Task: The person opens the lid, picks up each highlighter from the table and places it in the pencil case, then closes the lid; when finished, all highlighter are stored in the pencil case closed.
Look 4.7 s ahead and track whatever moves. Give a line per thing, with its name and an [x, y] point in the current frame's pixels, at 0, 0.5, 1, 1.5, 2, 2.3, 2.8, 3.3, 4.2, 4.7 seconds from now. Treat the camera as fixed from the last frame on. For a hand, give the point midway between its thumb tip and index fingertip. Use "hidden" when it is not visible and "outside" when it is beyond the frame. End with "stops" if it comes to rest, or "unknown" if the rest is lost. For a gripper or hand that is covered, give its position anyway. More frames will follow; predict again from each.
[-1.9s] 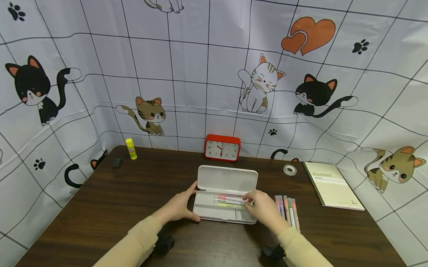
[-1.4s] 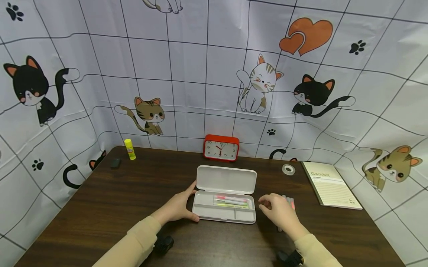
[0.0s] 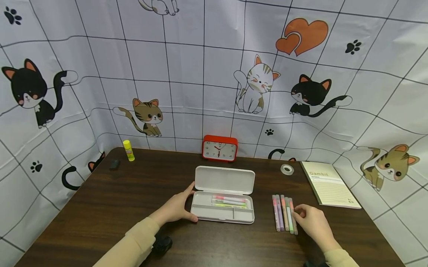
coral orange highlighter: [293, 216] [298, 214] [299, 212] [292, 207] [278, 204] [268, 202] [253, 200] [232, 201] [225, 203] [228, 203]
right hand: [290, 212] [295, 213] [298, 214] [289, 208] [276, 204] [267, 203] [252, 201] [234, 202] [225, 201] [232, 199]

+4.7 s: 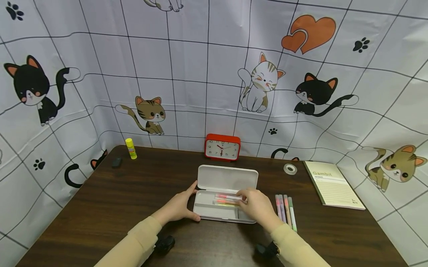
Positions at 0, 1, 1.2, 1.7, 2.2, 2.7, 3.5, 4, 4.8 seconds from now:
green highlighter: hidden hidden hidden [293, 216] [295, 216] [299, 214] [297, 208] [282, 203] [257, 201]
right hand: [235, 199] [268, 203] [274, 204] [286, 209] [289, 210] [296, 213] [295, 210] [282, 205] [257, 203]

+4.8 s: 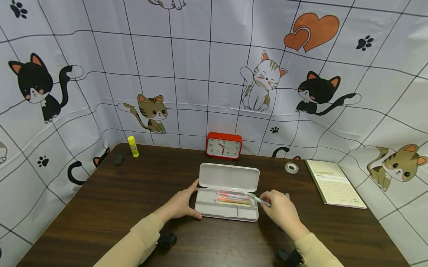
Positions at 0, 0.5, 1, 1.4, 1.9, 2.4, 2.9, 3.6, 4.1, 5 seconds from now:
green highlighter: [258, 200] [240, 201] [232, 204] [220, 205] [216, 206] [218, 209] stops
right hand: [258, 202] [243, 204] [231, 205] [223, 205] [216, 203] [221, 202] [232, 203] [254, 206] [279, 207] [289, 210]

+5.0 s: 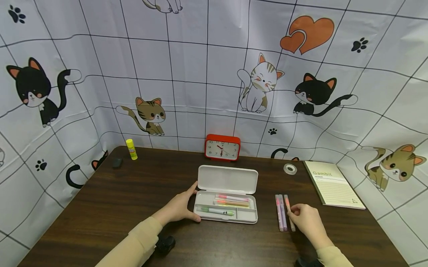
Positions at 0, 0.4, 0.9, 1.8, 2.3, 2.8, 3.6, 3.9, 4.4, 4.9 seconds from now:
peach orange highlighter: [290, 212] [292, 211] [294, 210] [269, 203] [243, 203] [224, 205] [218, 209] [217, 209] [217, 215] [217, 215]
right hand: [287, 211] [290, 212] [293, 213] [269, 205] [246, 205] [226, 207] [223, 207] [223, 211] [227, 209] [245, 205]

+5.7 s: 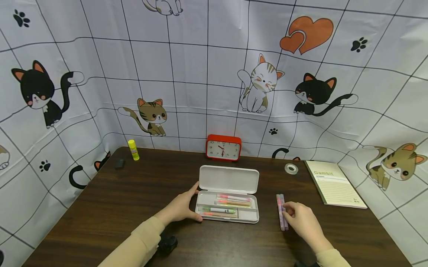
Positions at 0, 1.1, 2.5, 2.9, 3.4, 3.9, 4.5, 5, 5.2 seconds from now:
purple highlighter: [284, 212] [287, 212] [269, 205] [250, 203] [229, 208] [217, 209] [220, 211] stops
right hand: [280, 210] [286, 213] [271, 208] [254, 206] [235, 209] [221, 209] [228, 206] [241, 205] [248, 204]

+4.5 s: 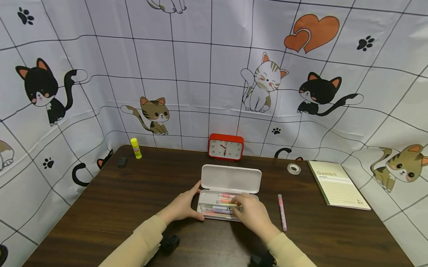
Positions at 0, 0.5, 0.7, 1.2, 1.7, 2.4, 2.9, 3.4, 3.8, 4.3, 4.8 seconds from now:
pink highlighter: [282, 213] [282, 213] [282, 213] [282, 213] [288, 215] [289, 214] [288, 211] [277, 207] [264, 205] [242, 204] [226, 205]
right hand: [230, 206] [243, 205] [250, 204] [269, 206] [280, 209] [284, 212] [285, 213] [276, 208] [263, 207] [245, 207] [228, 206]

